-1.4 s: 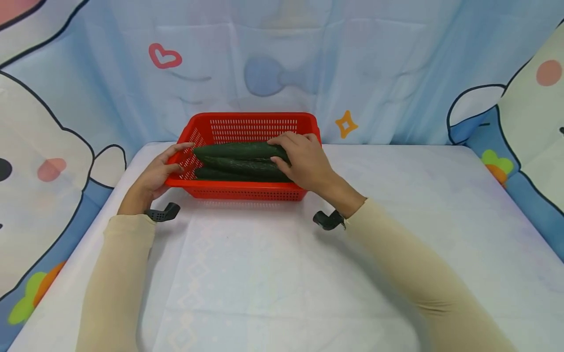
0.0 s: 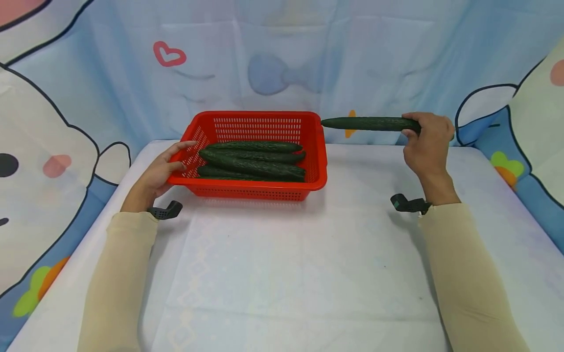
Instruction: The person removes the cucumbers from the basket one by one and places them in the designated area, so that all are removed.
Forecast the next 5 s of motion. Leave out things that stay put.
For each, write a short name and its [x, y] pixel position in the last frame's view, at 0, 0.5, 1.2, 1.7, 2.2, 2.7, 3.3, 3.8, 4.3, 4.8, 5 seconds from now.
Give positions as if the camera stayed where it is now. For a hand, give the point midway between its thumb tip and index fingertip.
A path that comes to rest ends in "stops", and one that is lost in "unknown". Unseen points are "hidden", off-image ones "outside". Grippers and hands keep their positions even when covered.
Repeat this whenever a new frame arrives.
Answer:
dark green cucumber: [373, 123] [379, 141] [372, 151] [371, 154] [370, 156] [373, 157] [372, 155] [371, 155] [374, 159] stops
right hand: [416, 122] [404, 136] [397, 147] [398, 152] [401, 157] [410, 158] [412, 153] [412, 153] [416, 143] [370, 130] [342, 140]

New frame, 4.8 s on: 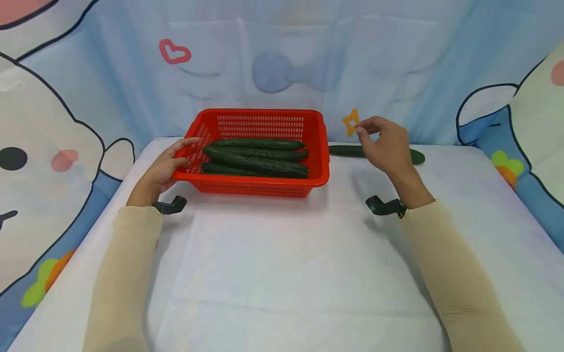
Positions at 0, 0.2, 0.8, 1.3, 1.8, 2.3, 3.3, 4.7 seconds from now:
long curved green cucumber: [256, 163] [256, 163] [256, 163] [256, 163] [254, 163] [254, 162] [255, 152] [268, 149]
right hand: [373, 129] [345, 138] [290, 164] [289, 165] [290, 168] [289, 163] [286, 149] [317, 146]

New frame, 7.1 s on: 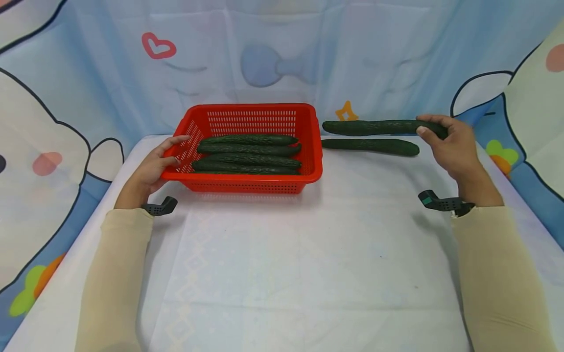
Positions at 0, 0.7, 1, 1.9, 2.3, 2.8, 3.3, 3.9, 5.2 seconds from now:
long curved green cucumber: [385, 127] [375, 148] [374, 152] stops
right hand: [429, 123] [411, 144] [411, 149] [410, 156] [413, 157] [413, 156] [409, 148] [364, 155] [283, 170]

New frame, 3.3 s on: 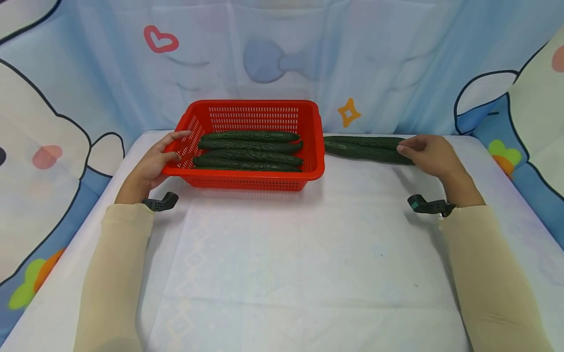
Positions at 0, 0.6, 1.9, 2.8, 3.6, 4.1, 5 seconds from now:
right hand: [411, 147] [366, 153] [285, 168] [289, 172] stops

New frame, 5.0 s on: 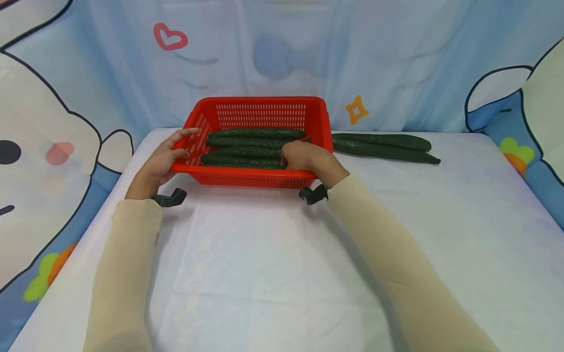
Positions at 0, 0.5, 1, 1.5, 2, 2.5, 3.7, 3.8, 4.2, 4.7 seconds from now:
thick bumpy green cucumber: [252, 164] [251, 162] [252, 157] [253, 155] [253, 153] [254, 154] [300, 150] [311, 148] [353, 134] [391, 129]
right hand: [296, 170] [293, 163] [290, 156] [289, 156] [286, 153] [291, 154] [358, 154] [364, 152] [402, 140] [438, 131]

